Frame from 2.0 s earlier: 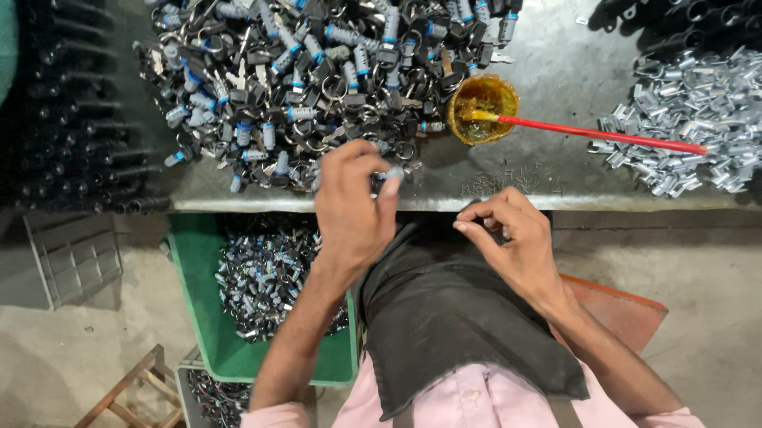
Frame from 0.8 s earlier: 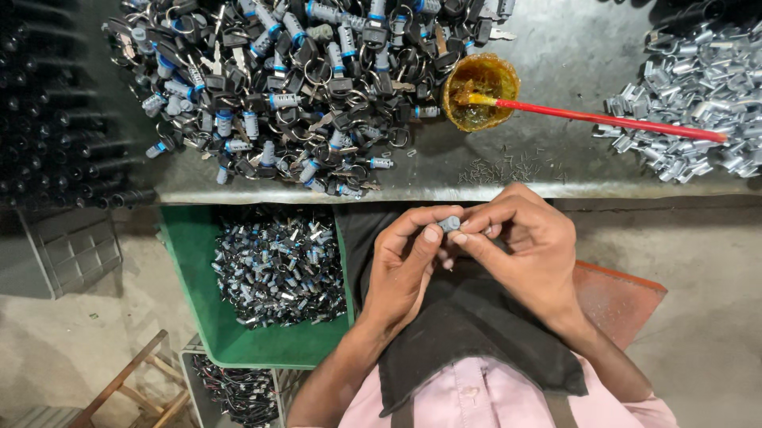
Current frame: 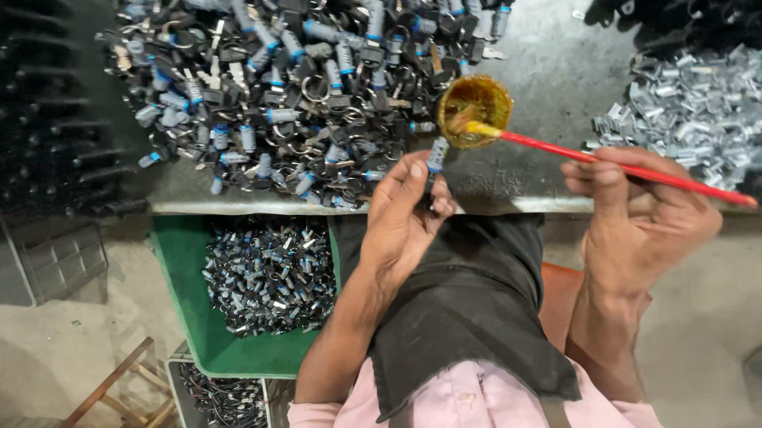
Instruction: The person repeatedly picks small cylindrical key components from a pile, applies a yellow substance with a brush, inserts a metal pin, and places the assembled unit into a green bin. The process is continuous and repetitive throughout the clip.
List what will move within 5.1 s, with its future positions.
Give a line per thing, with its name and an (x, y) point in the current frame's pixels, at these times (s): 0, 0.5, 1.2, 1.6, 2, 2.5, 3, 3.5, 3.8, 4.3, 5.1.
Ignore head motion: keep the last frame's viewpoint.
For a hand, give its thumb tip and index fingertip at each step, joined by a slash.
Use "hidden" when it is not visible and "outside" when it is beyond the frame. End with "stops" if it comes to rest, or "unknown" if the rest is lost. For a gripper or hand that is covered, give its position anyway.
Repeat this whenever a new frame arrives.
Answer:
red-handled brush: (607, 164) (585, 141) stops
grey lock cylinder with keys: (374, 176) (374, 176) (404, 204) (423, 216) (379, 192) (386, 207) (386, 217) (378, 193) (377, 205) (381, 204) hidden
grey lock cylinder with keys: hidden hidden (405, 254) (425, 256) (405, 216) (418, 201) (414, 207) (403, 188) (409, 207) (417, 209) (407, 227)
left hand: (417, 169)/(432, 162) (273, 269)/(261, 259) (399, 207)/(415, 197) (414, 224)/(429, 203) (379, 203)/(389, 182) (395, 213)/(393, 200) (422, 223)/(399, 188) (416, 192)/(395, 170) (413, 220)/(392, 177) (409, 200)/(393, 188) (263, 281)/(276, 285)
right hand: (608, 151)/(606, 149) (466, 211)/(463, 186) (465, 220)/(473, 211) (451, 238)/(458, 229) (430, 264)/(440, 257) (430, 238)/(435, 230) (443, 217)/(451, 218) (432, 213)/(445, 176) (430, 226)/(435, 209) (424, 222)/(434, 205) (421, 241)/(422, 224)

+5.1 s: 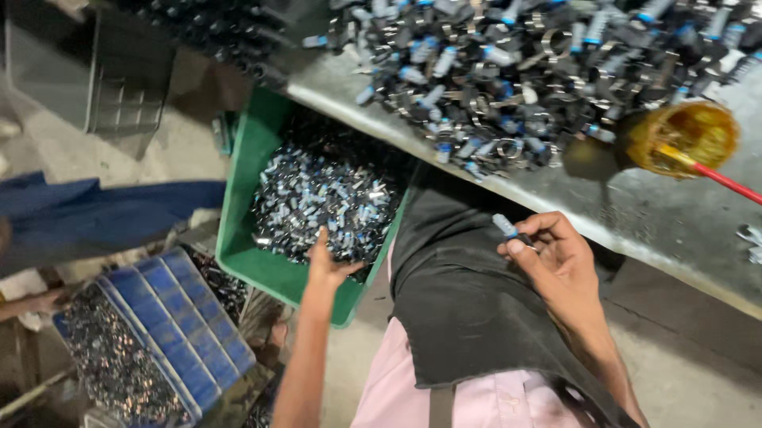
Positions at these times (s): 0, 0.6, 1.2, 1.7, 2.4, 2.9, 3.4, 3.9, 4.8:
grey lock cylinder with keys: (506, 227) (501, 226) (501, 237) (496, 234) (492, 241) (502, 239) (490, 230) (474, 202) (537, 226)
left hand: (323, 211)/(324, 221) (255, 132)/(293, 129) (338, 219)/(311, 183) (353, 224)/(310, 234) (317, 97)/(284, 86) (381, 163)/(386, 129) (396, 173)/(399, 159) (466, 212)/(484, 201) (525, 236)/(536, 220)
right hand: (514, 246)/(522, 231) (513, 244)/(518, 230) (514, 253)/(517, 240) (509, 247)/(509, 235) (508, 254)/(509, 241) (517, 255)/(519, 242) (509, 244)/(511, 227) (545, 226)/(572, 188) (541, 243)/(554, 240)

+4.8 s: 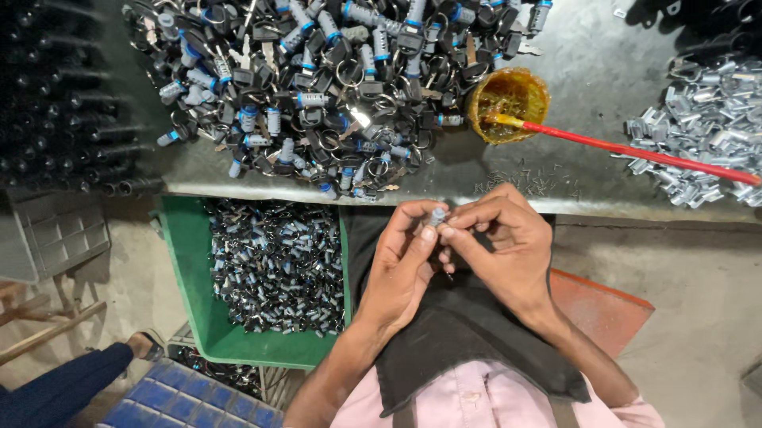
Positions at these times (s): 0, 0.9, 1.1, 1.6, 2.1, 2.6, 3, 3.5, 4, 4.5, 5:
red-handled brush: (626, 150) (626, 150) (626, 150) (626, 150) (623, 153) (636, 180) (638, 121) (623, 131) (623, 131) (623, 131) (626, 140)
grey lock cylinder with keys: (438, 218) (444, 224) (445, 223) (448, 228) (454, 188) (458, 158) (394, 230) hidden hidden hidden hidden
grey lock cylinder with keys: (450, 120) (450, 120) (450, 120) (450, 120) (450, 120) (450, 120) (450, 120) (418, 160) (384, 203) (446, 223) (451, 188)
left hand: (431, 231)/(438, 211) (433, 233)/(446, 217) (432, 233)/(448, 218) (434, 237)/(450, 222) (435, 195)/(444, 186) (436, 166)/(452, 161) (388, 224)/(410, 201) (449, 134)/(450, 118) (375, 210)/(392, 187) (439, 238)/(450, 219) (433, 198)/(440, 187)
right hand: (450, 231)/(457, 225) (460, 235)/(466, 228) (460, 235)/(466, 227) (461, 238)/(468, 229) (590, 151)/(607, 132) (634, 176)/(624, 176) (594, 138)/(592, 126) (509, 153)/(518, 134) (455, 221)/(451, 208) (461, 232)/(467, 224) (592, 134)/(607, 121)

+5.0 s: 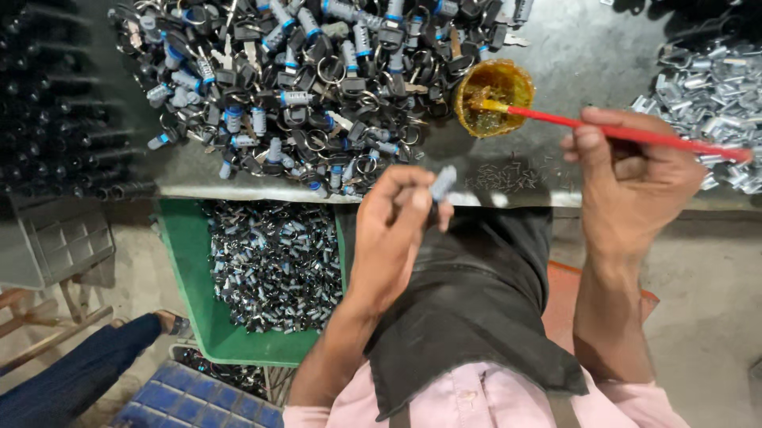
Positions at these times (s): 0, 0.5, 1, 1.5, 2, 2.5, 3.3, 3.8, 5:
red-handled brush: (617, 131) (628, 148) (617, 129) (617, 129) (617, 129) (617, 129) (638, 138) (621, 126) (621, 126)
grey lock cylinder with keys: (442, 184) (446, 156) hidden hidden hidden hidden hidden hidden hidden
grey lock cylinder with keys: (387, 147) (387, 147) (387, 147) (384, 172) (381, 201) (440, 220) (442, 153) (383, 233) hidden
left hand: (423, 195)/(431, 184) (424, 165)/(443, 159) (332, 241)/(330, 223) (380, 164)/(388, 142) (374, 207)/(392, 194) (427, 227)/(442, 213) (427, 160)/(440, 153) (379, 233)/(409, 214) (392, 140)/(389, 131)
right hand: (582, 126)/(597, 113) (614, 136)/(608, 135) (510, 180)/(511, 156) (448, 207)/(445, 176) (461, 225)/(467, 215) (450, 232)/(458, 223) (613, 137)/(613, 131) (535, 173)/(539, 152) (473, 210)/(479, 202)

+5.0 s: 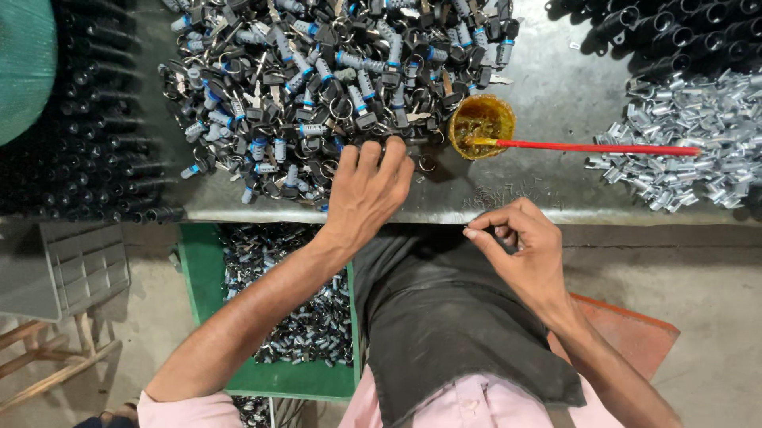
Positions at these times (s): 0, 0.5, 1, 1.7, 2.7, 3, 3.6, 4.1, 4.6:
red-handled brush: (583, 147) (583, 147) (583, 147) (583, 147) (583, 147) (611, 159) (596, 147) stops
grey lock cylinder with keys: hidden (387, 197) (425, 241) (433, 199) (441, 227) (444, 176) hidden hidden hidden
grey lock cylinder with keys: hidden hidden (393, 192) (393, 192) (393, 192) (393, 192) (393, 192) (403, 195) (442, 232)
left hand: (396, 171)/(394, 164) (392, 207)/(386, 194) (444, 242)/(443, 238) (443, 197)/(431, 196) (427, 239)/(436, 222) (428, 185)/(439, 179) (328, 297)/(320, 283) (403, 203)/(395, 192) (433, 248)/(437, 233)
right hand: (472, 233)/(478, 226) (471, 236)/(476, 230) (456, 249)/(461, 240) (461, 212)/(466, 204) (517, 203)/(550, 156) (592, 153)/(592, 151) (482, 241)/(477, 212) (458, 237)/(453, 225) (451, 246)/(460, 236)

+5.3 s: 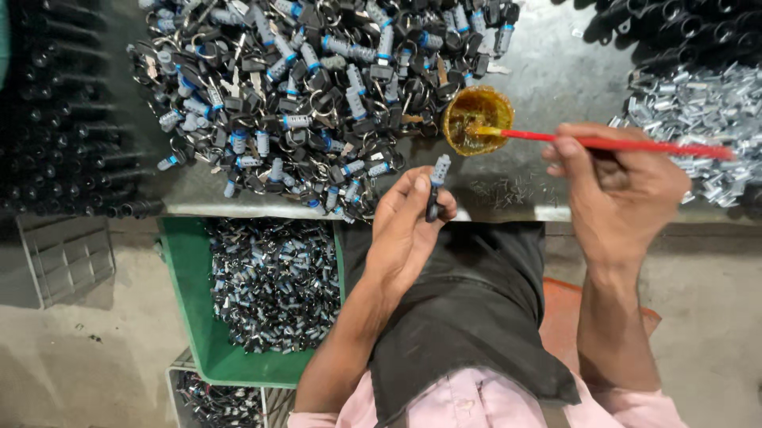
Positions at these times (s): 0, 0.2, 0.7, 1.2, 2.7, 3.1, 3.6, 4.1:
red-handled brush: (602, 143) (615, 163) (596, 139) (596, 139) (614, 156) (604, 151) (594, 138) (594, 138)
grey lock cylinder with keys: (379, 169) (379, 169) (379, 169) (385, 173) (434, 164) (428, 182) hidden hidden
grey lock cylinder with keys: hidden hidden hidden hidden hidden hidden (375, 185) (404, 170)
left hand: (423, 178)/(437, 175) (415, 175)/(432, 170) (306, 288)/(300, 274) (381, 175)/(375, 168) (420, 175)/(430, 168) (414, 193)/(433, 182) (380, 213)/(360, 192) (451, 237)/(452, 225)
right hand: (573, 140)/(578, 132) (592, 152)/(585, 149) (502, 204)/(501, 179) (466, 225)/(449, 205) (584, 151)/(583, 145) (574, 152)/(572, 146) (465, 233)/(463, 205) (474, 233)/(475, 222)

